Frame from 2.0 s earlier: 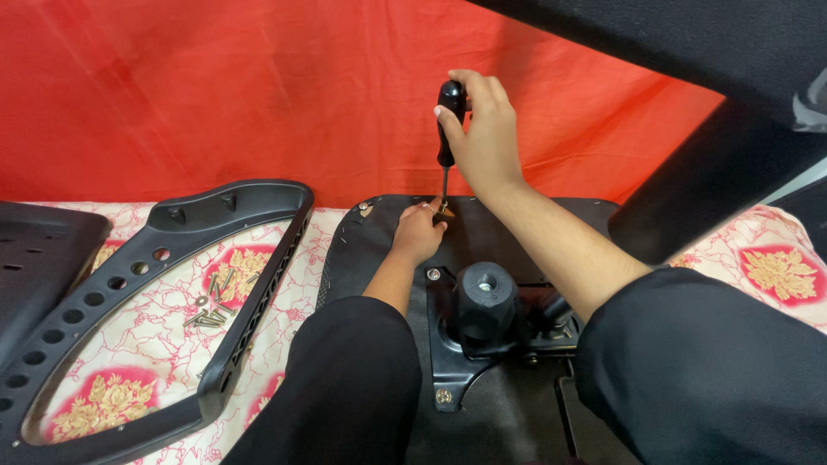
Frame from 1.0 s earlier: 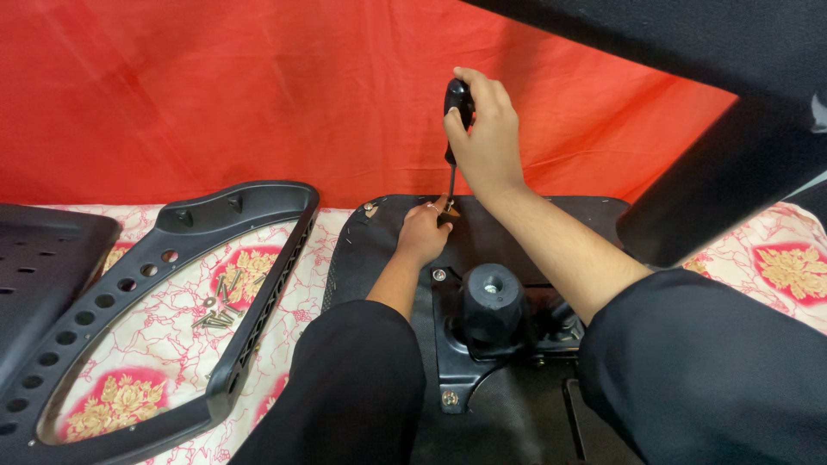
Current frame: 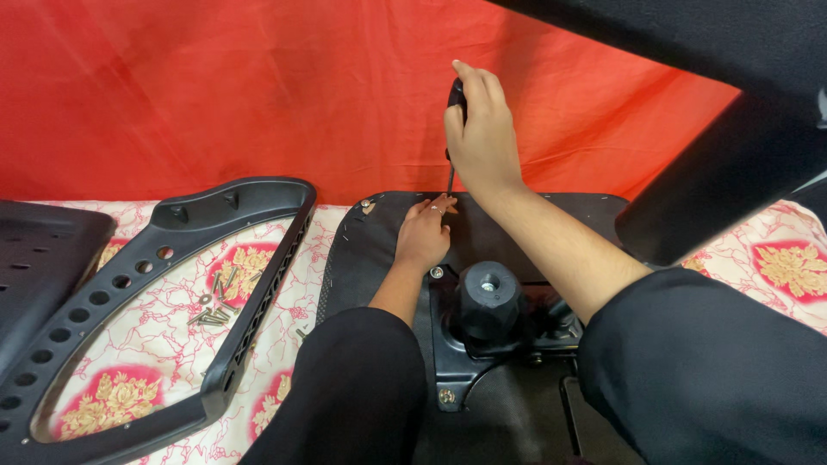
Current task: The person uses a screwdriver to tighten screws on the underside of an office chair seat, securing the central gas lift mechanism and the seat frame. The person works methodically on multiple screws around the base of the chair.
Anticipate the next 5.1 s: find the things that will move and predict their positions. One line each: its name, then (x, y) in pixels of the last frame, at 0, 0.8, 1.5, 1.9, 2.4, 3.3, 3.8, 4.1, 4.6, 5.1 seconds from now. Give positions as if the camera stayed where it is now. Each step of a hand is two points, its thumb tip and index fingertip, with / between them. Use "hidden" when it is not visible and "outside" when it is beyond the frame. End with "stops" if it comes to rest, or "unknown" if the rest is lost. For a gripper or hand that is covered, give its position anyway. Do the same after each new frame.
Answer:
left hand: (443, 229)/(451, 199) (453, 231)/(452, 198) (458, 232)/(451, 199) (460, 233)/(451, 200) (465, 241)/(452, 203) stops
right hand: (455, 102)/(456, 60) (443, 111)/(452, 75) (454, 94)/(458, 55) (437, 100)/(448, 64) (443, 104)/(449, 67) (453, 96)/(454, 60) (453, 97)/(461, 53) (440, 107)/(450, 74) (448, 104)/(458, 67) (443, 116)/(452, 80)

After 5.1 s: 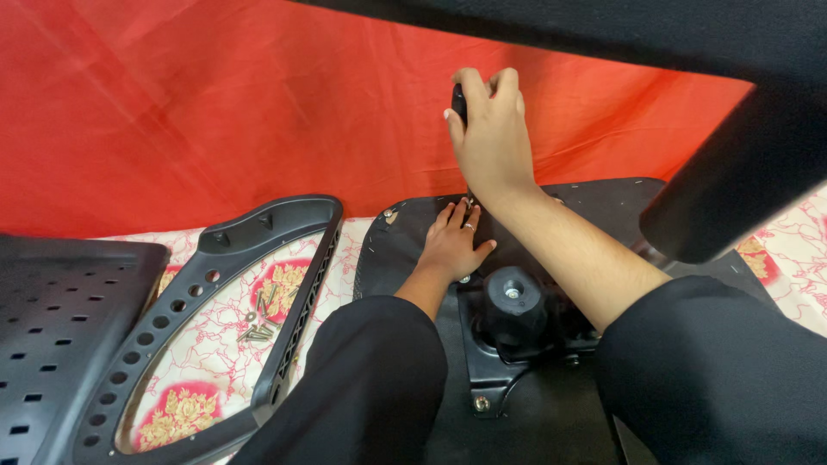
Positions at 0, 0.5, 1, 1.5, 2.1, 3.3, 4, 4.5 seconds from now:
right hand: (455, 120)/(459, 83) (453, 112)/(460, 79) (459, 113)/(471, 77) (459, 108)/(468, 70) (455, 112)/(465, 67) (453, 111)/(464, 77) (467, 101)/(476, 58) (462, 102)/(467, 63)

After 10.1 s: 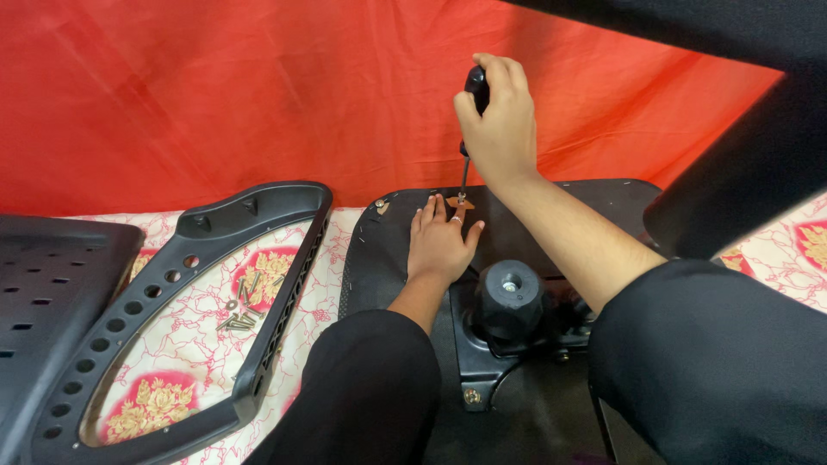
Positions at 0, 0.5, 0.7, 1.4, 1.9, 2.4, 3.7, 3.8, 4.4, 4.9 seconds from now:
right hand: (466, 90)/(476, 57) (464, 95)/(476, 49) (468, 95)/(485, 48) (449, 103)/(461, 75) (457, 98)/(470, 73) (451, 100)/(462, 67) (471, 88)/(484, 43) (474, 90)/(483, 54) (469, 88)/(477, 49) (471, 84)/(478, 49)

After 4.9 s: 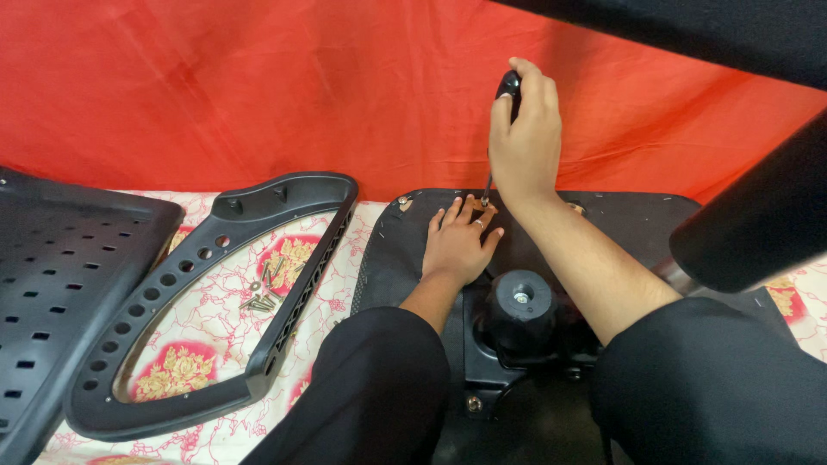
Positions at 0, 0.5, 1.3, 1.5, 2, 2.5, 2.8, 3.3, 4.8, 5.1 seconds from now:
right hand: (505, 89)/(515, 54) (492, 101)/(496, 57) (492, 109)/(506, 75) (493, 104)/(507, 67) (482, 106)/(495, 76) (481, 114)/(493, 79) (487, 109)/(495, 70) (493, 110)/(494, 68) (492, 106)/(500, 63) (483, 110)/(500, 74)

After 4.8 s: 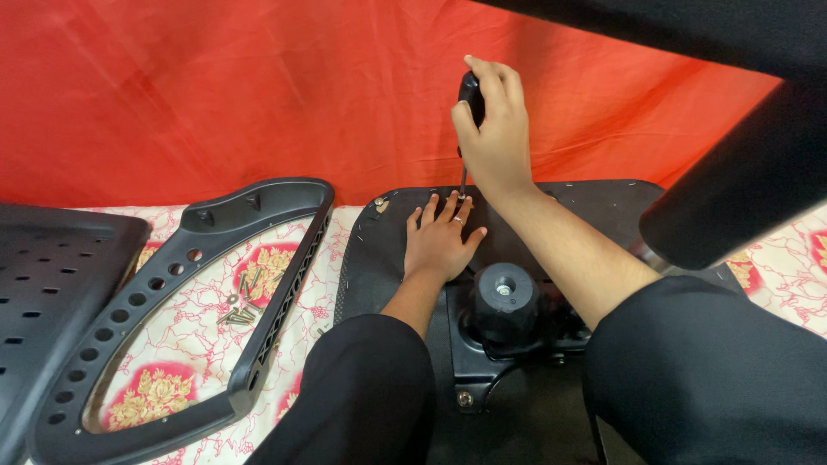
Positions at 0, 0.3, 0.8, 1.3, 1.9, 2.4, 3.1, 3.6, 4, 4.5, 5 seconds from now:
right hand: (461, 100)/(467, 56) (453, 104)/(468, 67) (449, 106)/(462, 68) (459, 104)/(476, 67) (451, 104)/(465, 69) (450, 107)/(460, 70) (454, 103)/(448, 59) (454, 101)/(449, 66) (453, 100)/(463, 73) (458, 99)/(470, 71) (463, 98)/(481, 70)

